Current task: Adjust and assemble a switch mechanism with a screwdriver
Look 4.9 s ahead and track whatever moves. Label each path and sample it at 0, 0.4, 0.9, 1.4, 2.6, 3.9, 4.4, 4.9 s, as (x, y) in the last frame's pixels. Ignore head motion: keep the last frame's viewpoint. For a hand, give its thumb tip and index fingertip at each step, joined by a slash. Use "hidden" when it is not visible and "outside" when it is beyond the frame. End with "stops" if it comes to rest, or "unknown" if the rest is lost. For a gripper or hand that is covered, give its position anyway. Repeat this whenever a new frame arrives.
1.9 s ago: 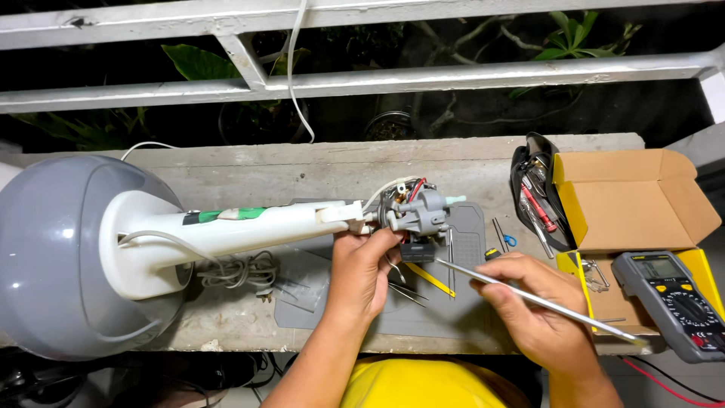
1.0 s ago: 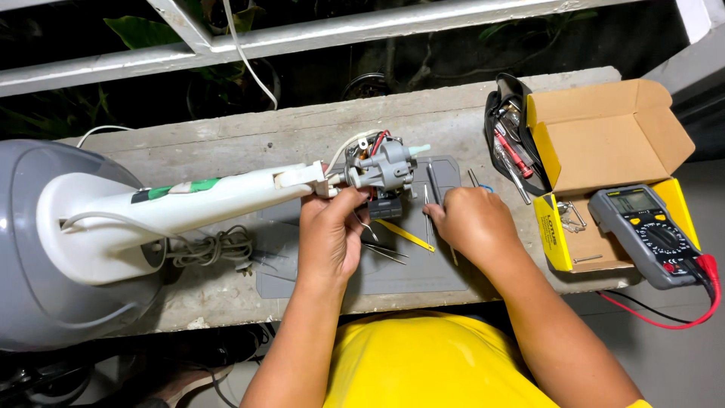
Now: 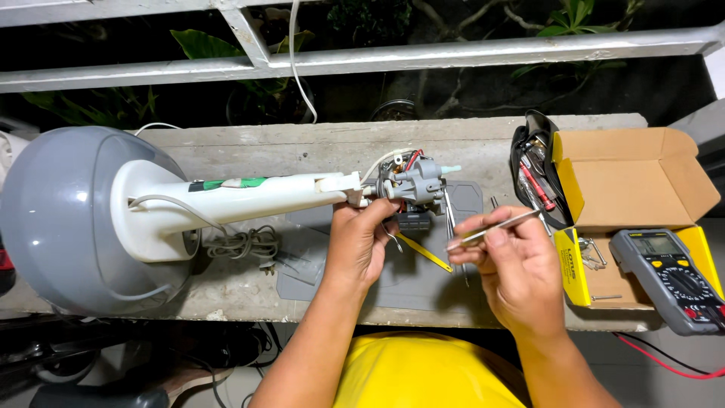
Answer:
grey and white desk fan with exposed motor: (210, 204) (208, 201) (204, 202) (204, 209) (228, 208) (219, 189) (208, 203) (208, 203)
metal tweezers: (494, 229) (455, 232) (440, 233) (433, 231) (477, 239) (455, 225) (457, 205) (453, 204)
left hand: (396, 205)/(389, 193) (401, 207)/(388, 186) (402, 206)/(390, 190) (414, 202)/(396, 189) (404, 217)/(395, 205) (385, 197)/(381, 191) (376, 222)/(331, 250) (362, 206)/(354, 150)
right hand: (492, 234)/(488, 224) (441, 222)/(449, 221) (429, 228)/(433, 229) (431, 226)/(429, 235) (459, 238)/(492, 244) (440, 221)/(462, 230) (438, 197)/(459, 206) (435, 195)/(452, 203)

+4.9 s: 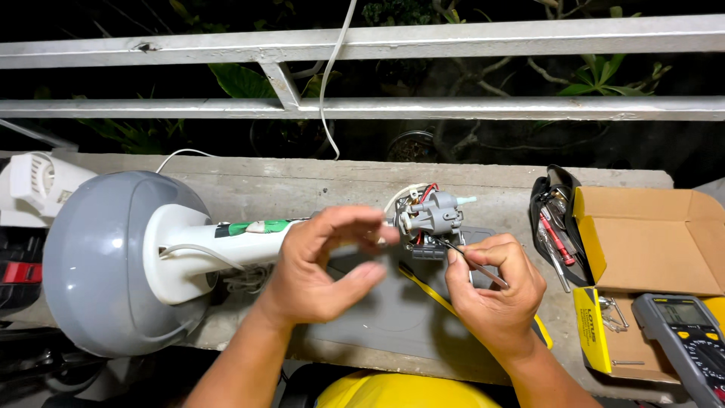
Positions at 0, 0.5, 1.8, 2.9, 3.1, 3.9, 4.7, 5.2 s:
grey and white desk fan with exposed motor: (233, 246) (235, 225) (237, 219) (245, 203) (244, 202) (237, 203) stops
long flat metal pry tool: (462, 238) (462, 238) (462, 238) (462, 238) (486, 277) (537, 226) (500, 204) (479, 202)
metal tweezers: (473, 263) (473, 257) (496, 254) (430, 308) stops
left hand: (384, 268)/(380, 215) (422, 267)/(420, 226) (419, 261)/(411, 242) (425, 251)/(421, 227) (424, 250)/(420, 227) (416, 260)/(417, 237) (415, 256)/(418, 233) (416, 253)/(418, 230)
right hand: (455, 251)/(473, 262) (453, 251)/(475, 252) (490, 257)/(519, 261) (482, 293)/(478, 290) (479, 297)/(482, 286) (512, 226)/(514, 221) (468, 214)/(481, 206) (456, 216)/(450, 207)

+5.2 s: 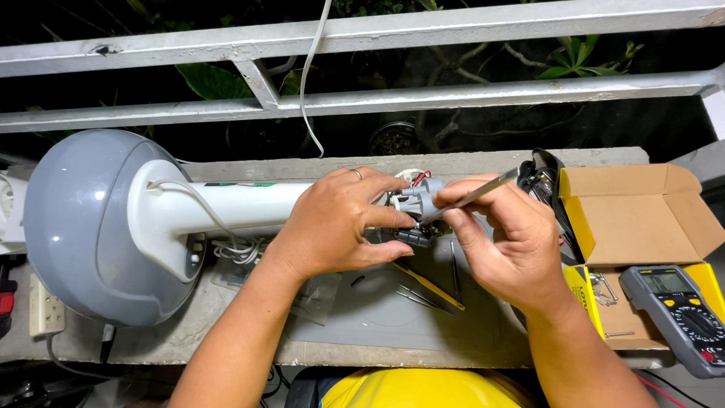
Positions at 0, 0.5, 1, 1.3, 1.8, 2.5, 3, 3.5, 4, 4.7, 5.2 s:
grey and white desk fan with exposed motor: (220, 207) (222, 204) (225, 203) (224, 203) (228, 206) (228, 206) (224, 202) (223, 204) (225, 204) (232, 197) (234, 196)
long flat metal pry tool: (476, 195) (508, 194) (486, 246) (492, 240) (474, 266) (492, 256) stops
metal tweezers: (424, 299) (424, 299) (424, 299) (424, 299) (424, 299) (470, 299) (484, 265) (456, 269) (455, 270) (455, 261) (457, 255)
right hand: (449, 209)/(443, 201) (475, 211)/(487, 188) (450, 246)/(444, 237) (494, 249)/(477, 232) (465, 269)/(467, 260) (458, 298)/(439, 284) (455, 263)/(457, 243) (436, 252)/(440, 244) (435, 252)/(438, 248) (451, 262)/(438, 247) (449, 265)/(438, 250)

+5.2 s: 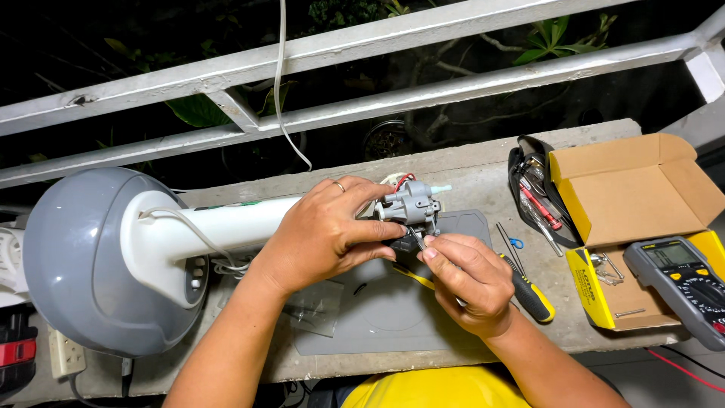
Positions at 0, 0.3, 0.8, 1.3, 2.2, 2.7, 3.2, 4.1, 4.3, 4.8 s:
long flat metal pry tool: (469, 259) (469, 259) (469, 259) (469, 259) (469, 259) (469, 259) (474, 270) (456, 250) (442, 252) (390, 282)
metal tweezers: (436, 261) (436, 260) (437, 260) (435, 254) (485, 257) (427, 288) stops
right hand: (437, 268)/(425, 253) (435, 258)/(428, 252) (436, 255)/(425, 245) (428, 252)/(433, 253) (466, 264)/(466, 251) (427, 302)/(441, 299) (487, 280)/(474, 259) (476, 227)/(473, 219) (468, 227)/(462, 220) (452, 244)/(447, 236)

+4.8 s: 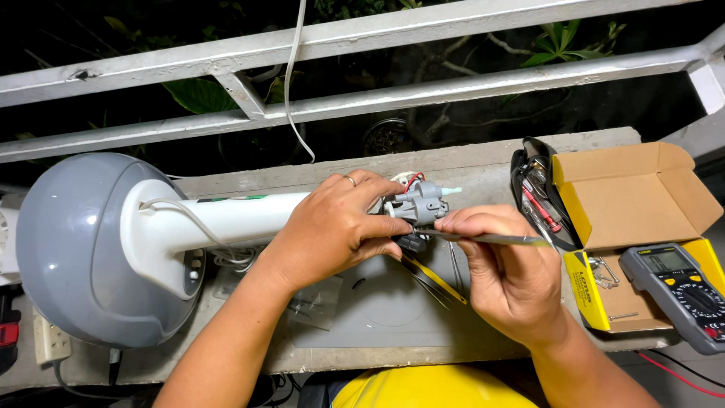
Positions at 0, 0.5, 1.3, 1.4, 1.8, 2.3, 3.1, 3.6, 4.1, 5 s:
long flat metal pry tool: (480, 237) (443, 281) (429, 255) (425, 244) (422, 235) (414, 230) (369, 237) (354, 226) (352, 234) (386, 243)
left hand: (405, 253)/(406, 231) (404, 250)/(405, 228) (406, 252)/(405, 229) (405, 254)/(405, 229) (406, 256)/(403, 228) (407, 259)/(402, 231) (410, 268)/(396, 238) (411, 273)/(399, 243) (410, 276)/(398, 244) (411, 278)/(399, 237)
right hand: (463, 237)/(458, 229) (450, 265)/(432, 260) (427, 245)/(444, 236) (421, 240)/(442, 230) (416, 235)/(455, 218) (469, 232)/(501, 215) (454, 254)/(463, 247) (455, 254)/(450, 231) (427, 257)/(449, 246) (446, 252)/(452, 216)

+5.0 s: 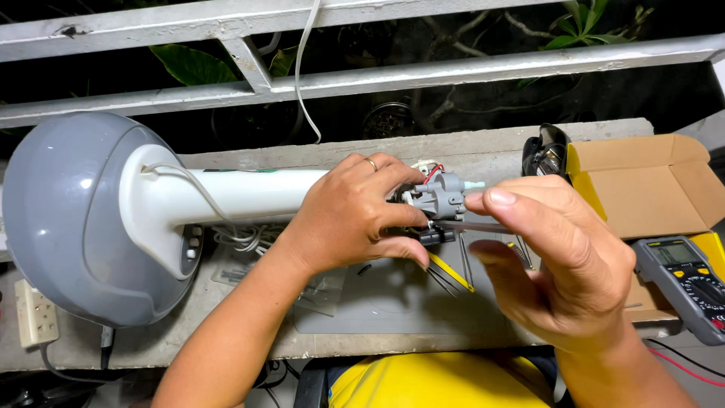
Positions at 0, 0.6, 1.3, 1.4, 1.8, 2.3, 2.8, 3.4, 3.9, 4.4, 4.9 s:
long flat metal pry tool: (498, 229) (503, 236) (520, 224) (515, 230) (475, 251) (487, 242) (475, 246) (484, 245) stops
left hand: (433, 267)/(419, 223) (419, 246)/(415, 222) (419, 245)/(405, 229) (414, 241)/(405, 229) (413, 238)/(409, 227) (421, 240)/(411, 227) (421, 242)/(413, 231) (420, 246)/(410, 234) (419, 248)/(410, 234) (419, 246)/(412, 233) (401, 248)/(414, 212)
right hand: (484, 241)/(497, 202) (511, 236)/(571, 214) (522, 230)/(600, 189) (517, 239)/(591, 199) (474, 254)/(506, 254) (477, 241)/(516, 234) (469, 253)/(500, 247) (499, 257)/(499, 231) (471, 251)/(512, 238) (490, 243)/(506, 224) (466, 249)/(500, 227)

